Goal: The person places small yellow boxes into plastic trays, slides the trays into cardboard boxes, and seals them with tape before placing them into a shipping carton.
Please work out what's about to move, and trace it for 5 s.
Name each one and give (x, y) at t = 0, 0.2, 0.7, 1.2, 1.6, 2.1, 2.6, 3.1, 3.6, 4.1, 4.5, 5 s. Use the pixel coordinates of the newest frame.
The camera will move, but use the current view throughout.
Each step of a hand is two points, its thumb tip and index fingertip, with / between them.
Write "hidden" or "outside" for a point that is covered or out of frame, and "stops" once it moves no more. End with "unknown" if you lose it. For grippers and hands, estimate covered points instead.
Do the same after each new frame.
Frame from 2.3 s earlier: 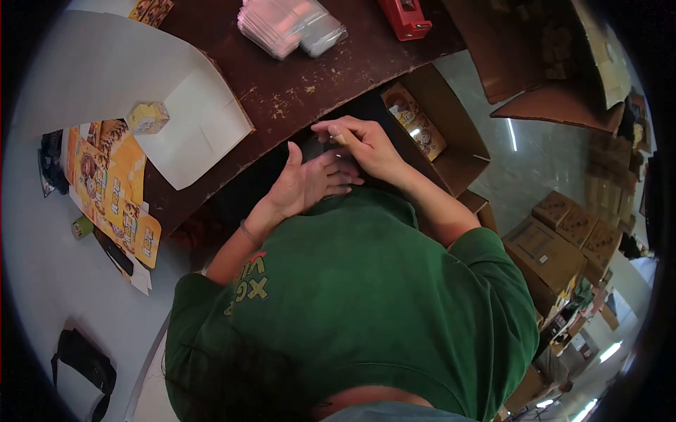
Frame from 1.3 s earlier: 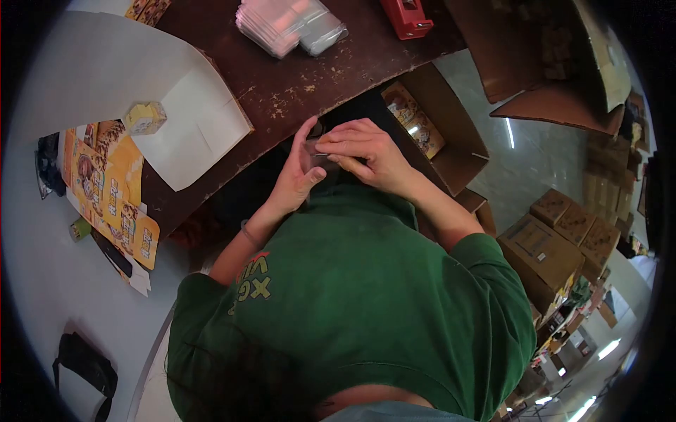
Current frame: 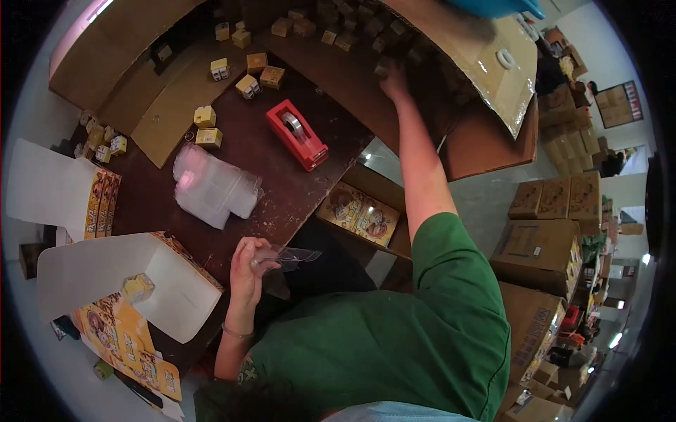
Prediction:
clear plastic box: (279, 257) (291, 262) (270, 261) (234, 254) (219, 263) (229, 279) (238, 286) (239, 286) (255, 303) (252, 249) stops
small yellow printed box: (384, 68) (382, 69) (309, 170) (250, 241) (270, 266) (241, 275) (254, 280) (249, 279) (259, 314) (251, 248) stops
small yellow and white box: (248, 87) (248, 87) (248, 87) (248, 87) (248, 87) (248, 87) (248, 87) (248, 87) (248, 87) (234, 90) (269, 189) (276, 202)
left hand: (248, 243)/(259, 245) (261, 246)/(270, 247) (232, 249)/(244, 248) (207, 260)/(225, 247) (187, 271)/(200, 258) (198, 289)/(199, 269) (209, 293)/(210, 273) (211, 292)/(213, 275) (258, 311)/(256, 260) (261, 254)/(236, 238) stops
right hand: (379, 74)/(388, 56) (381, 74)/(386, 53) (316, 193)/(313, 151) (253, 258)/(244, 219) (281, 275)/(255, 236) (258, 292)/(245, 261) (265, 294)/(254, 255) (266, 286)/(257, 266) (275, 304)/(259, 302) (235, 93)/(230, 85) (262, 198)/(256, 178) (281, 215)/(274, 185)

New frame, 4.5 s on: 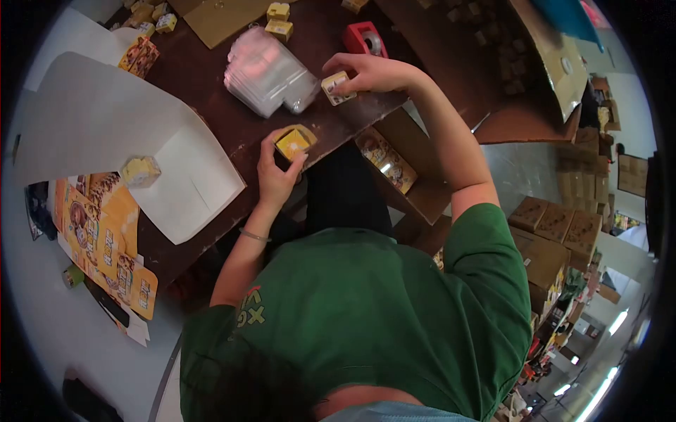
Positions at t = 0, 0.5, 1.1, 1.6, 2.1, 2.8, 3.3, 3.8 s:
clear plastic box: (294, 145) (294, 144) (297, 150) (298, 153) (299, 156) (311, 144) (354, 111) (370, 93)
small yellow and white box: (338, 88) (335, 107) (295, 149) (298, 151) (298, 156) (311, 143) (352, 109) (368, 93)
left hand: (303, 155)/(283, 132) (304, 156)/(282, 132) (306, 166)/(291, 134) (299, 145)/(300, 123) (294, 150)/(293, 129) (324, 164)/(295, 133) (364, 117)/(362, 99) (380, 98)/(378, 84)
right hand: (334, 91)/(326, 75) (336, 120)/(341, 88) (314, 137)/(307, 112) (321, 170)/(317, 158) (296, 152)/(292, 141) (299, 162)/(311, 128) (390, 67)/(392, 64) (389, 87)/(386, 90)

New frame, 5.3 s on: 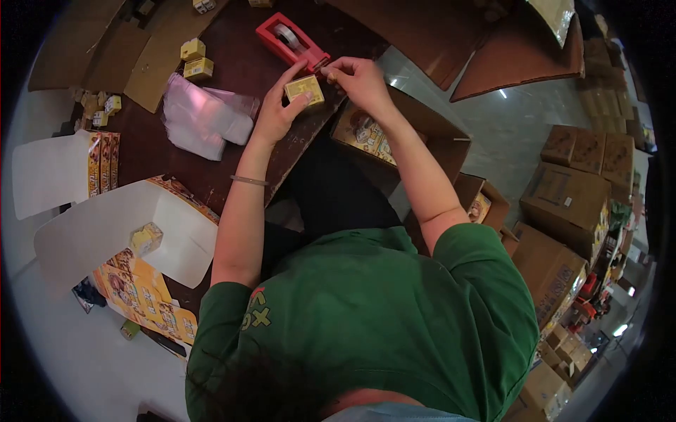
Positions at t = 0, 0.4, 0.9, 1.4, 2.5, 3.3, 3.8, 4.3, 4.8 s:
clear plastic box: (304, 92) (302, 94) (295, 133) (150, 228) stops
small yellow printed box: (304, 92) (302, 94) (281, 131) hidden hidden hidden hidden hidden hidden
clear plastic box: hidden hidden hidden hidden (211, 108) (252, 197) (281, 228) (274, 239) (250, 181)
left hand: (309, 95)/(304, 64) (302, 93)/(296, 76) (260, 121)/(274, 114) (221, 249)/(216, 248) (232, 207)/(223, 193) (257, 211)/(265, 173) (282, 230)/(288, 210) (281, 251)/(261, 206) (249, 199)/(219, 169)
right hand: (325, 71)/(325, 73) (314, 107)/(314, 94) (303, 157)/(282, 143) (157, 233)/(136, 226) (211, 82)/(220, 76) (256, 173)/(245, 158) (264, 196)/(259, 194) (272, 232)/(261, 224) (266, 197)/(248, 137)

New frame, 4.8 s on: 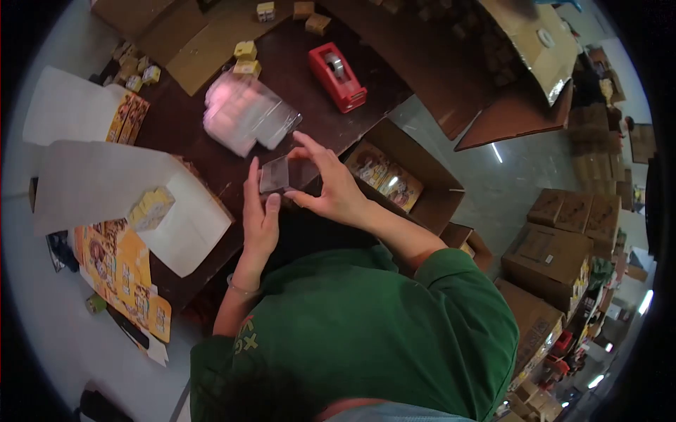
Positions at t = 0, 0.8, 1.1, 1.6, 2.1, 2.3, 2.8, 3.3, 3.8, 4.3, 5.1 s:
clear plastic box: (283, 175) (288, 176) (314, 186) (272, 257) (254, 177) (249, 179) (247, 182) (267, 199) (280, 182) (279, 180) (278, 176)
small yellow printed box: (317, 23) (293, 38) (287, 136) (268, 194) (268, 175) (265, 172) (258, 180) (245, 208) (277, 180) stops
small yellow and white box: (266, 12) (266, 12) (266, 12) (266, 12) (266, 12) (266, 12) (266, 12) (266, 12) (266, 12) (257, 21) (296, 91)
left hand: (277, 191)/(253, 159) (257, 152)/(272, 145) (294, 155)/(295, 133) (242, 212)/(307, 197) (209, 172)/(231, 152) (210, 181)/(222, 158) (209, 191)/(209, 160) (225, 199)/(241, 167) (283, 189)/(264, 168) stops
right hand: (294, 193)/(298, 134) (307, 54)/(292, 30) (310, 150)/(281, 127) (296, 161)/(245, 174) (287, 195)/(271, 140) (276, 196)/(266, 148) (269, 206)/(267, 155) (275, 227)/(261, 206) (286, 28)/(282, 23) (255, 26)/(254, 17) (309, 105)/(302, 79)

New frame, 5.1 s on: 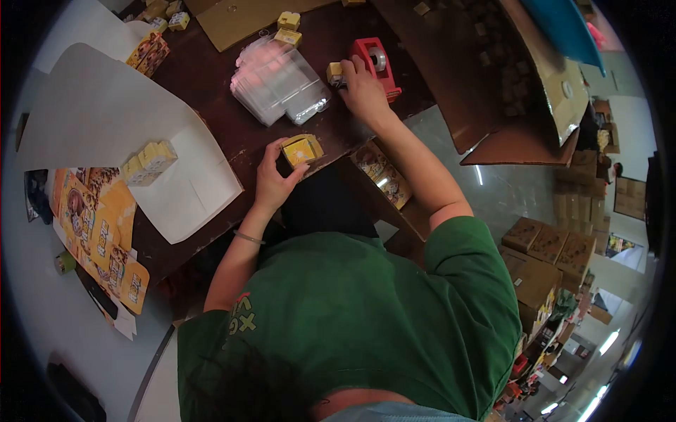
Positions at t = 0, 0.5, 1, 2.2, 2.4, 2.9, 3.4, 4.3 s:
clear plastic box: (301, 152) (300, 152) (300, 153) (296, 158) (297, 157) (297, 165) (303, 151) (357, 130)
small yellow and white box: (337, 74) (344, 101) (342, 104) (294, 156) (295, 156) (297, 164) (302, 149) (349, 132)
left hand: (306, 165)/(288, 141) (306, 165)/(288, 141) (303, 167)/(288, 140) (293, 152)/(296, 133) (293, 151)/(297, 135) (311, 174)/(297, 141) (310, 163)/(293, 136) (359, 136)/(355, 118)
right hand: (342, 91)/(344, 64) (346, 110)/(345, 98) (341, 111)/(343, 86) (299, 162)/(291, 148) (297, 158)/(292, 144) (294, 160)/(289, 149) (291, 170)/(309, 135) (413, 68)/(405, 72)

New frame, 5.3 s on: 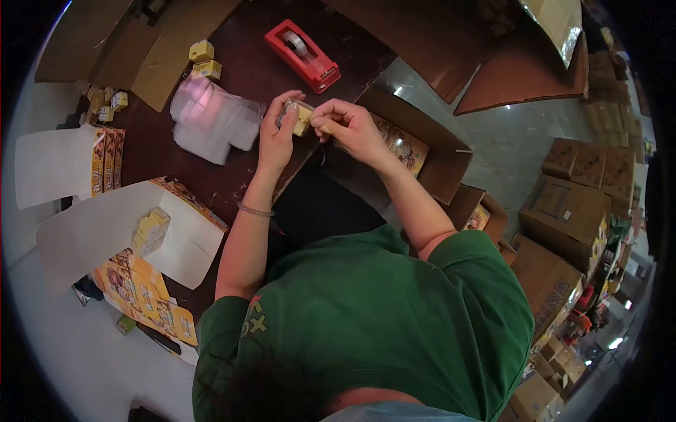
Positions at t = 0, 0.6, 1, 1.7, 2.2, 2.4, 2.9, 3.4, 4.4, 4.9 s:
clear plastic box: (299, 118) (307, 110) (307, 102) (309, 98) (304, 146) (212, 198) (158, 209) stops
small yellow printed box: hidden (302, 109) (307, 102) (309, 98) (283, 143) (191, 220) hidden hidden hidden hidden
small yellow and white box: (299, 118) hidden hidden hidden (313, 160) (207, 202) hidden hidden hidden hidden
clear plastic box: hidden hidden hidden hidden hidden hidden hidden (230, 118) (288, 239) (286, 247)
left hand: (295, 107)/(299, 93) (286, 116)/(282, 100) (304, 99)/(305, 77) (305, 96)/(308, 77) (264, 136)/(281, 127) (221, 234)/(211, 224) (221, 244)/(210, 237) (243, 181)/(224, 164) (259, 223)/(278, 197) (265, 232)/(280, 215)
right hand: (315, 123)/(311, 121) (309, 130)/(309, 83) (319, 68)/(323, 64) (326, 108)/(321, 90) (308, 174)/(289, 149) (218, 217)/(191, 184) (208, 118)/(209, 91) (228, 95)/(239, 95) (283, 232)/(276, 226) (277, 239)/(266, 231)

